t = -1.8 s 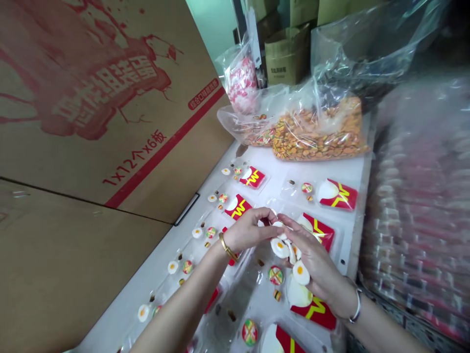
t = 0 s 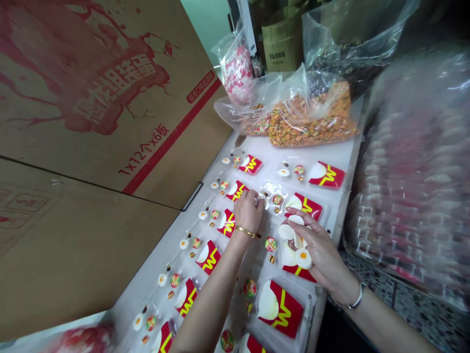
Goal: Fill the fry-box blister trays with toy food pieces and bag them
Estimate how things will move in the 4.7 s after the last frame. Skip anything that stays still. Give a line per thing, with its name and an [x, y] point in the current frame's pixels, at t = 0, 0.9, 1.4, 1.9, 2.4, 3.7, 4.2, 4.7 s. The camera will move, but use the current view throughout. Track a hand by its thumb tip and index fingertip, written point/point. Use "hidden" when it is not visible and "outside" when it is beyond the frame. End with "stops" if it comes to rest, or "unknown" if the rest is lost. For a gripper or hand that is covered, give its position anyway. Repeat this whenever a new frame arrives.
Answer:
handful of toy fried eggs: [295, 242] [299, 303] [293, 352] outside outside outside outside outside
toy fried egg: hidden [247, 252] [264, 250] stops
toy fried egg: hidden hidden [270, 293] [247, 338] [229, 293] [243, 292] stops
toy fried egg: hidden hidden hidden hidden hidden [211, 345] [222, 346] [222, 346]
left hand: [262, 199]/[259, 198] [253, 259]/[258, 254] [267, 313]/[263, 309] outside/[238, 345] [232, 305]/[229, 301] outside outside outside
right hand: [292, 221]/[290, 209] [287, 279]/[280, 263] [272, 320]/[263, 284] outside [267, 351]/[252, 345] outside outside outside

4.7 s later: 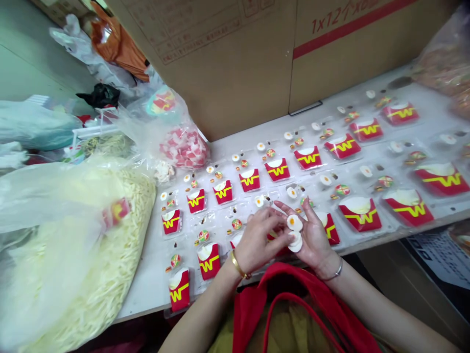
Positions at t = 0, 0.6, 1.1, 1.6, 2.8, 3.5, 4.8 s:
handful of toy fried eggs: [295, 231] [268, 239] [262, 233] [260, 234] [234, 246] [210, 289] [188, 325]
toy fried egg: hidden [259, 237] [221, 217] hidden [232, 219] stops
toy fried egg: hidden hidden hidden hidden [208, 237] [198, 230] [198, 230]
toy fried egg: hidden hidden hidden hidden hidden [202, 259] [169, 256]
left hand: [292, 234]/[288, 227] [254, 236]/[257, 232] [221, 217]/[224, 216] [234, 226]/[237, 220] [206, 239]/[206, 227] [166, 295]/[169, 285] [185, 328]/[187, 324]
right hand: [304, 200]/[279, 201] [266, 214]/[255, 212] [262, 208]/[248, 210] [264, 206]/[248, 209] [235, 223]/[218, 231] [200, 266]/[193, 277] unknown

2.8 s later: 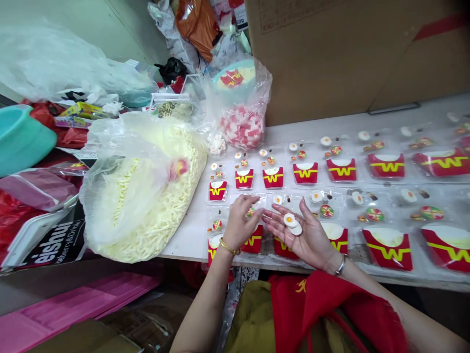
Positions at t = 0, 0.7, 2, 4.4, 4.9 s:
handful of toy fried eggs: [292, 224] [268, 252] [236, 275] hidden hidden
toy fried egg: [250, 211] [243, 201] stops
toy fried egg: hidden [239, 228] [210, 215] stops
left hand: [263, 209]/[263, 198] [230, 242]/[228, 235] [234, 276]/[234, 274] unknown
right hand: [298, 202]/[277, 205] [261, 228]/[251, 236] unknown

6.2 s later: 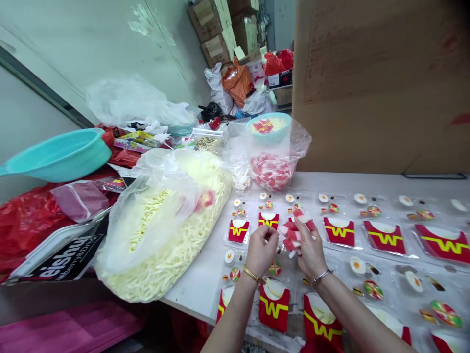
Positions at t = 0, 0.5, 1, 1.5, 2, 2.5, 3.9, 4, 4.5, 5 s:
handful of red-and-white toy popsicles: [295, 233] [298, 241] [291, 248] [299, 249] [311, 246] [332, 255] [367, 254] [371, 256] [404, 257] [423, 263]
red-and-white toy popsicle: hidden hidden hidden hidden [291, 232] [275, 189] [277, 194] stops
red-and-white toy popsicle: hidden hidden hidden hidden hidden hidden hidden hidden [386, 237] [353, 187]
left hand: [278, 232]/[277, 238] [246, 210]/[247, 213] [248, 208]/[251, 209] [289, 219]/[283, 221] [298, 222]/[299, 224] [278, 191]/[277, 191] [319, 207]/[312, 207] [330, 211]/[322, 212] [397, 245]/[381, 243] [350, 193]/[347, 188]
right hand: [296, 219]/[299, 222] [295, 228]/[296, 226] [287, 234]/[285, 232] [292, 231]/[288, 231] [309, 224]/[304, 228] [328, 234]/[324, 231] [377, 245]/[373, 240] [384, 246]/[382, 241] [421, 247]/[415, 244] [440, 246]/[418, 242]

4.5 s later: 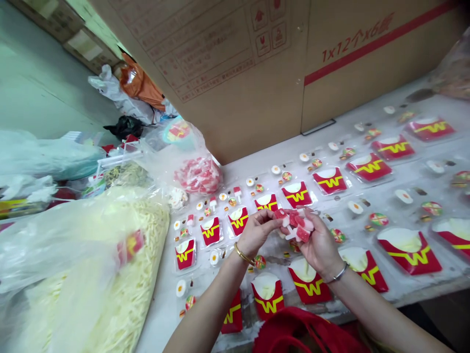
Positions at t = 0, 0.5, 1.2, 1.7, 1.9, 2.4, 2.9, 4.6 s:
handful of red-and-white toy popsicles: [295, 225] [308, 223] [306, 225] [317, 220] [327, 217] [341, 210] [350, 212] [406, 186]
red-and-white toy popsicle: [279, 216] [260, 172] [265, 172] stops
left hand: [285, 220]/[279, 221] [263, 176]/[260, 172] [264, 175]/[259, 169] [311, 192]/[309, 196] [296, 161]/[295, 164] [297, 171]/[297, 173] [363, 198]/[356, 195] [408, 165]/[395, 162]
right hand: [302, 212]/[301, 208] [313, 204]/[303, 205] [315, 199]/[294, 203] [314, 199]/[301, 202] [329, 195]/[314, 194] [360, 181]/[329, 186] [370, 175]/[330, 181] [431, 156]/[396, 157]

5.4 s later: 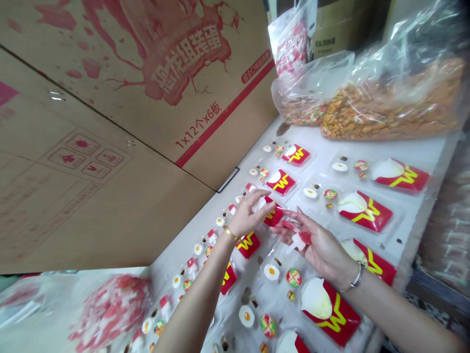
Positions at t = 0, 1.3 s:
handful of red-and-white toy popsicles: [295, 235] [315, 191]
left hand: [274, 206]/[274, 198] [315, 189]/[305, 199]
right hand: [296, 211]/[286, 212] [324, 172]/[327, 161]

